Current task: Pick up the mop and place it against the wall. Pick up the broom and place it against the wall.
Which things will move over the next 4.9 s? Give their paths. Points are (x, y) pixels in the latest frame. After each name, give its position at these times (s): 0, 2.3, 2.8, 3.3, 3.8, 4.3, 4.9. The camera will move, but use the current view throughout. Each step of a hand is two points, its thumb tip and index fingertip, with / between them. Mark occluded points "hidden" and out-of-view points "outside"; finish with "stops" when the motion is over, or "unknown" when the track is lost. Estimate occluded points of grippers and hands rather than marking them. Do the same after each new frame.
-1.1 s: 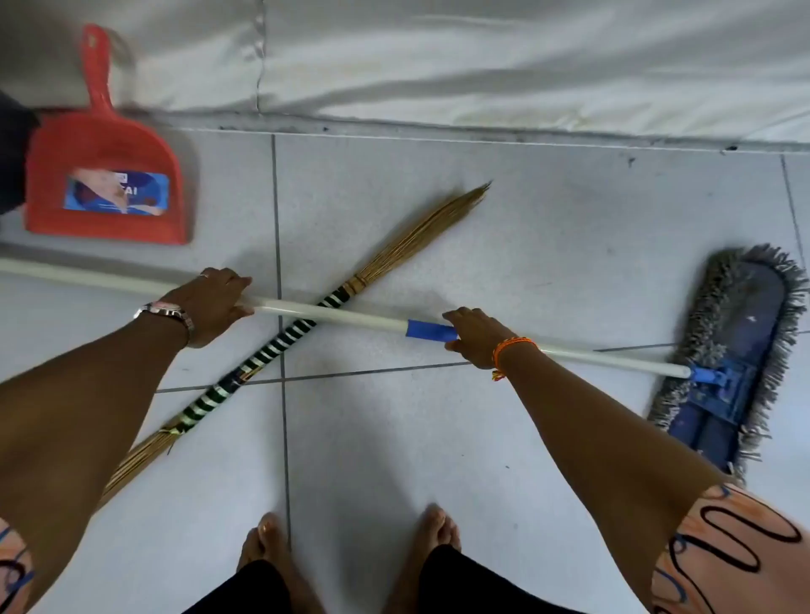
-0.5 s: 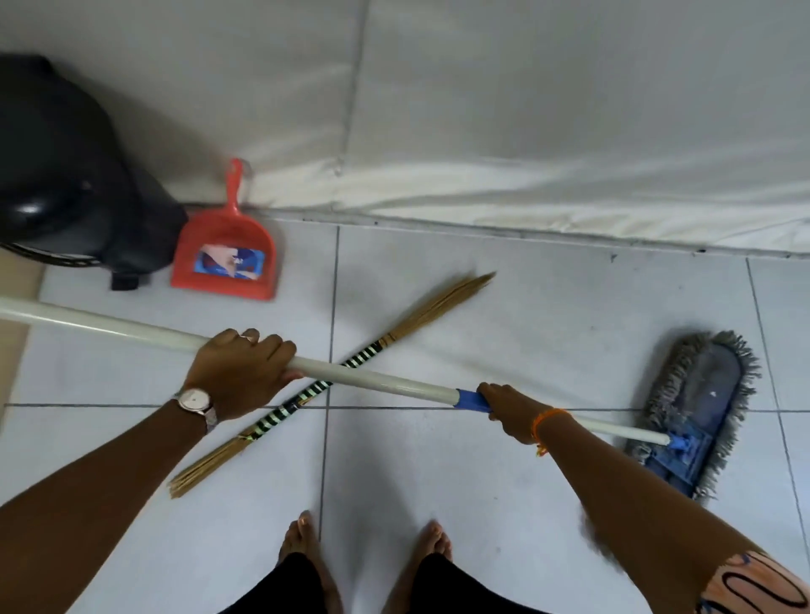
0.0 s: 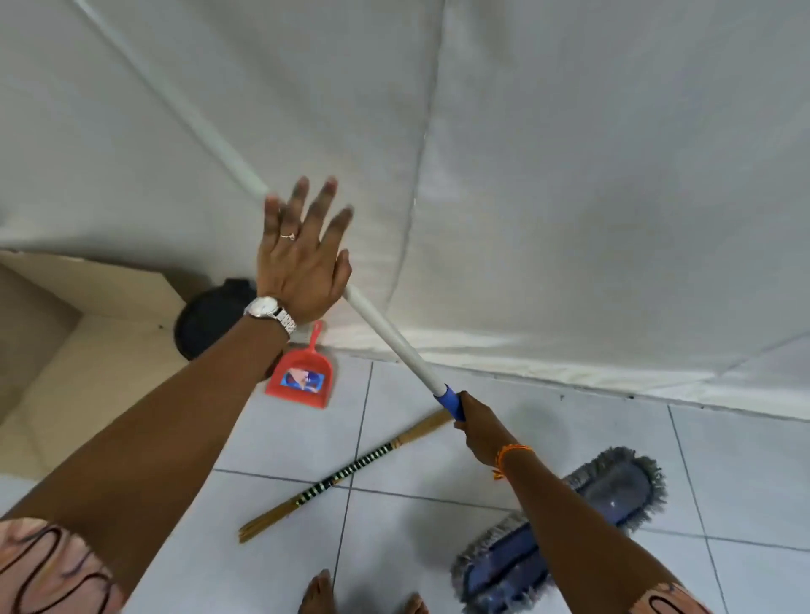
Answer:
blue flat mop with white handle: (448, 400) outside (46, 225) (11, 209) outside stops
left hand: (339, 244)/(322, 198) outside outside outside outside (111, 408)/(113, 386) (263, 465)/(258, 452)
right hand: (470, 424)/(456, 415) outside outside outside/(6, 215) (17, 342)/(48, 329) (221, 511)/(243, 491) (372, 486)/(375, 469)

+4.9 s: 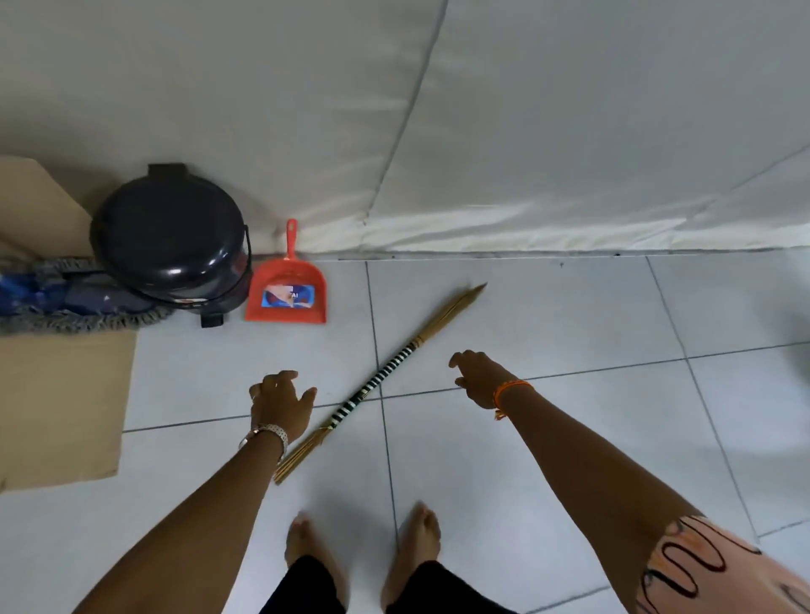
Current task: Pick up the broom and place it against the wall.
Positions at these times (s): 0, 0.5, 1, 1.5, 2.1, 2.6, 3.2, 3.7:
straw broom with striped handle: (376, 380) (369, 386) (365, 381) (382, 247) hidden outside outside outside
left hand: (313, 391)/(295, 378) (335, 438)/(319, 424) (315, 411)/(312, 401) (280, 173)/(296, 94) unknown
right hand: (463, 378)/(456, 360) (408, 373)/(395, 358) (409, 359)/(401, 353) (430, 307)/(424, 293) outside outside outside outside

